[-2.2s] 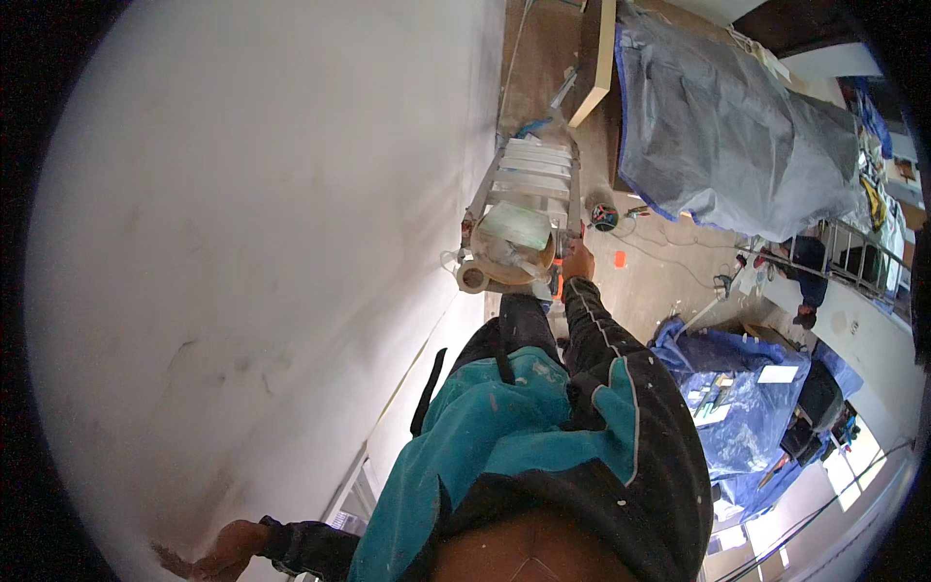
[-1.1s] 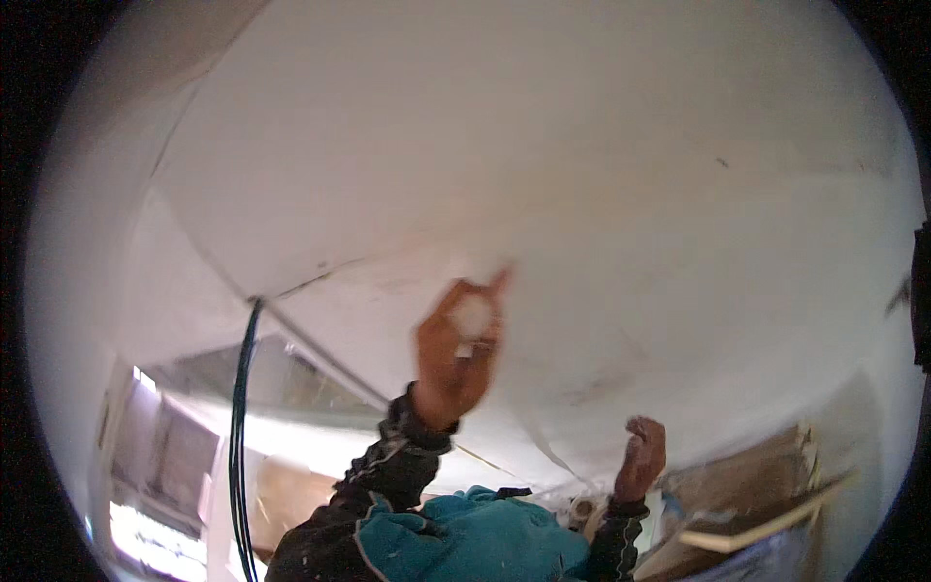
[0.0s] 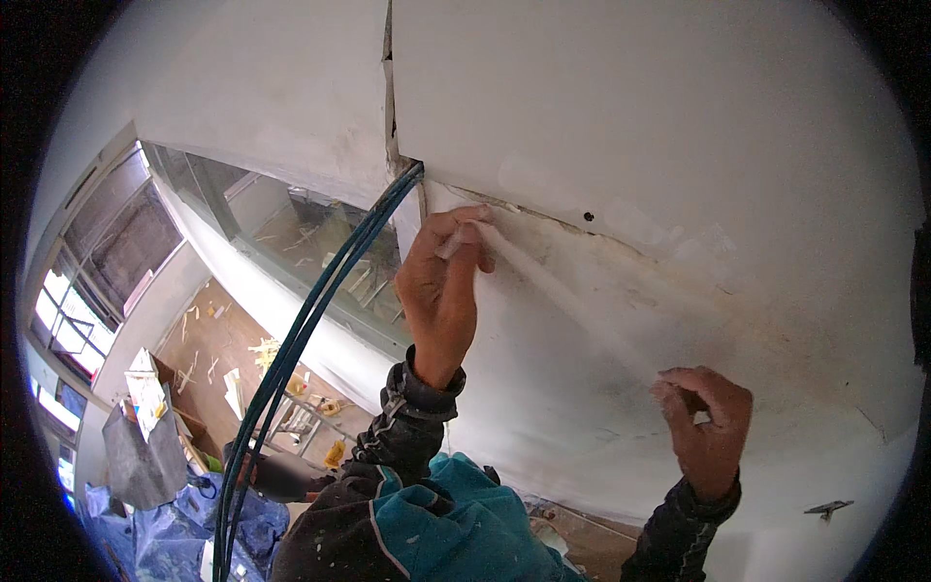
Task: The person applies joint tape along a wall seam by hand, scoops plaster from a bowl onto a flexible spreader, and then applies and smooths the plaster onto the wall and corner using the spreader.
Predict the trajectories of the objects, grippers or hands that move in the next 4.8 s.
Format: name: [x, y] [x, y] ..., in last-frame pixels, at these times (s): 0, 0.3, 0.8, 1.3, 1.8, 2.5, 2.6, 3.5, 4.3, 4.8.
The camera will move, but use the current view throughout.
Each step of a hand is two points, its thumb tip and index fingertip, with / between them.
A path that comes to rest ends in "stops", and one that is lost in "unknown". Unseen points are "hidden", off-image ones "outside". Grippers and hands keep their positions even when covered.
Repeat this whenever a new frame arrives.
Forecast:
strip of white joint tape: [570, 303] [525, 315] [510, 368] [612, 328] [600, 240] [631, 244] [639, 246] [677, 269] [668, 273] [709, 292]
left hand: [473, 234]/[481, 220] [501, 253]/[519, 235] [447, 280]/[460, 253] [482, 229]/[486, 227] [439, 195]/[427, 198] [453, 205]/[428, 186] [496, 218]/[444, 192] [591, 228]/[437, 186] [568, 242]/[424, 188] [543, 235]/[414, 175]
right hand: [663, 387]/[668, 379] [603, 400]/[607, 390] [563, 439]/[565, 433] [684, 422]/[691, 420] [739, 327]/[750, 324] [754, 335]/[769, 335] [760, 332]/[773, 331] [776, 326]/[790, 340] [770, 339]/[786, 354] [807, 373]/[814, 374]

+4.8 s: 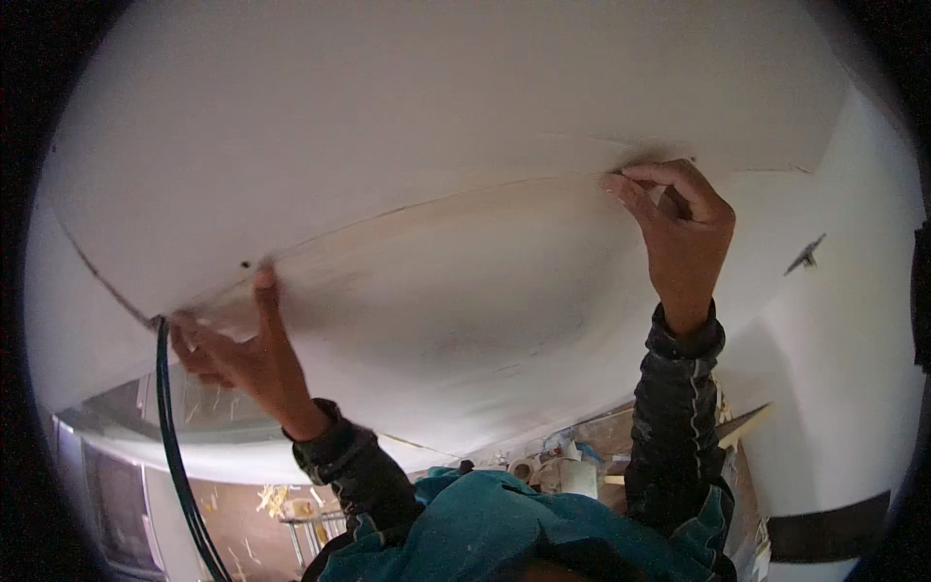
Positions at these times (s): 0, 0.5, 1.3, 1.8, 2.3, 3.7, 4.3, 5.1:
strip of white joint tape: [407, 212] [458, 190] [496, 175] [500, 175] [487, 183] [486, 177] [427, 200] [458, 181]
left hand: [271, 281]/[171, 317] [258, 280]/[170, 310] [233, 287]/[162, 311] [224, 289]/[170, 292] [248, 278]/[184, 299] [251, 279]/[180, 303] [278, 264]/[192, 299] [263, 301]/[211, 288]
right hand: [616, 186]/[628, 179] [704, 171]/[714, 171] [741, 183]/[756, 185] [741, 173]/[753, 166] [736, 187]/[740, 171] [715, 164]/[779, 185] [506, 248]/[579, 179] [319, 312]/[326, 230]

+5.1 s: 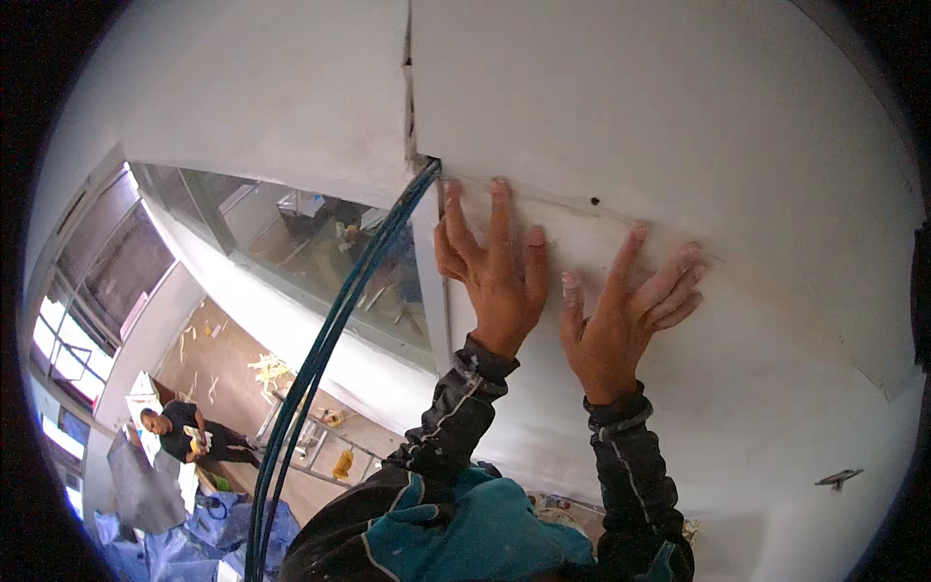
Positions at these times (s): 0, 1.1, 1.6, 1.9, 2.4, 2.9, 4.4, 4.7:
green flexible plastic spreader: [567, 538] [567, 538] [567, 538] [567, 538] [567, 538] [567, 538] [568, 521] [579, 493]
left hand: [531, 233]/[494, 186] [495, 231]/[456, 181] [488, 228]/[452, 179] [493, 229]/[447, 177] [495, 224]/[456, 175] [586, 365]/[573, 314] [572, 527]/[580, 528] [575, 485]/[576, 487]
right hand: [572, 277]/[638, 228] [665, 306]/[708, 267] [728, 325]/[772, 299] [763, 338]/[800, 319] [786, 415]/[806, 414] [572, 581]/[579, 579] [511, 539]/[525, 540] [524, 544]/[536, 546]

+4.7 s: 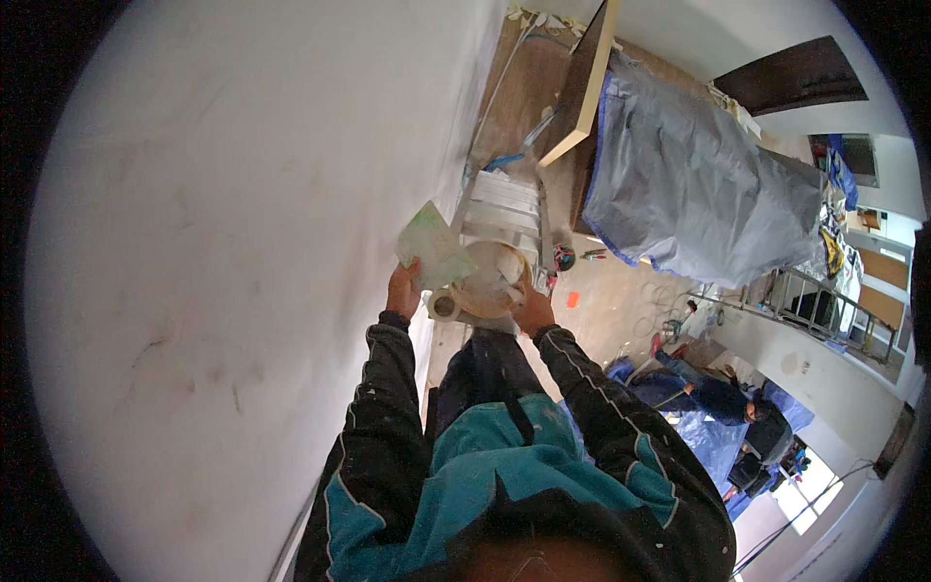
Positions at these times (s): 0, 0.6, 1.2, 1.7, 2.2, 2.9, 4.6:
green flexible plastic spreader: [433, 247] [446, 236] [445, 237] [462, 244] [425, 270] [438, 284] hidden
plaster-covered putty knife: [496, 288] [483, 279] [482, 281] [495, 288] [517, 299] [490, 287] hidden
left hand: [422, 257]/[426, 247] [429, 250]/[440, 241] [434, 248]/[445, 238] [439, 248]/[450, 241] [413, 265]/[417, 255] [423, 283]/[430, 265] unknown
right hand: [512, 303]/[515, 283] [468, 293]/[472, 279] [486, 289]/[483, 283] [512, 292]/[504, 285] [529, 316]/[518, 302] [514, 299]/[497, 281] unknown

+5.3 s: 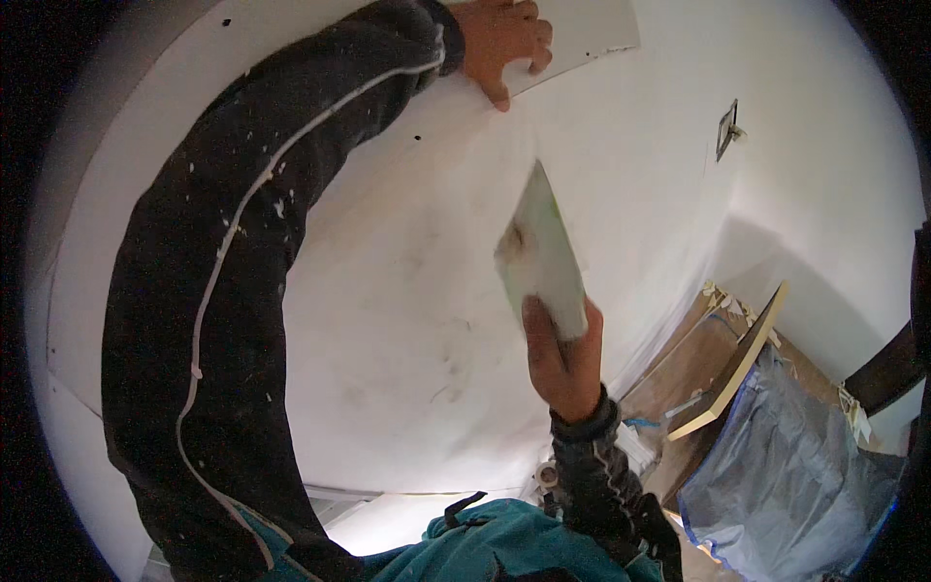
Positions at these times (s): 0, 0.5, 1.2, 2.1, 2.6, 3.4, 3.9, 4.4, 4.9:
green flexible plastic spreader: [540, 255] [415, 163] [462, 125] [386, 216] [419, 162] [430, 165] [465, 135] [355, 347] [373, 321]
left hand: [488, 108]/[529, 65] [490, 100]/[554, 28] unknown
right hand: [524, 314]/[536, 252] [408, 200]/[417, 127] [488, 189]/[477, 110] [380, 260]/[349, 207] [429, 231]/[426, 143] [422, 213]/[373, 176] [485, 183]/[472, 96] [295, 405]/[284, 342] [351, 359]/[313, 318]

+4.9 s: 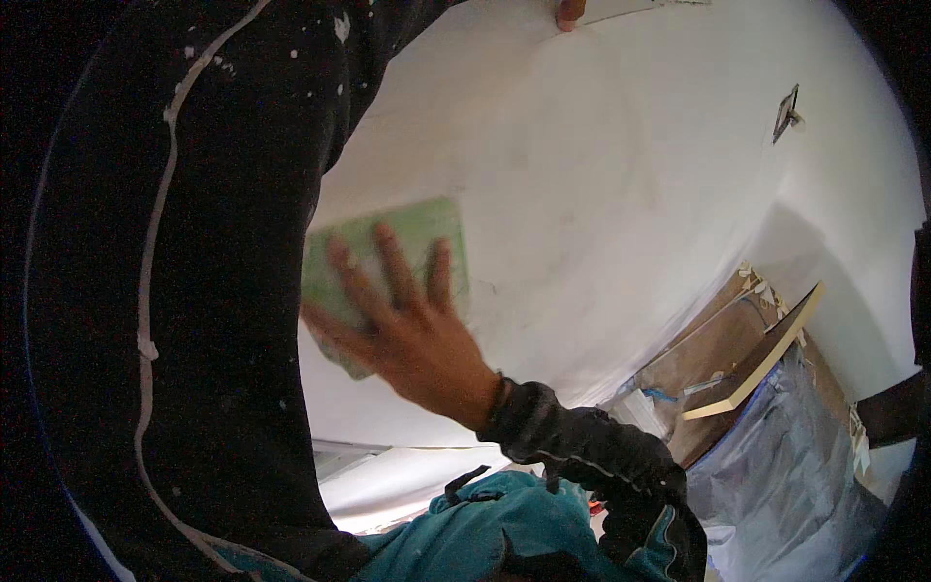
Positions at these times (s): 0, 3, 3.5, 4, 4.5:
green flexible plastic spreader: [381, 276] hidden [544, 340] [431, 377] [308, 337]
right hand: [354, 317]/[309, 272] [347, 462]/[321, 421] [579, 375]/[574, 346] [420, 399]/[405, 325] [312, 386]/[265, 370]

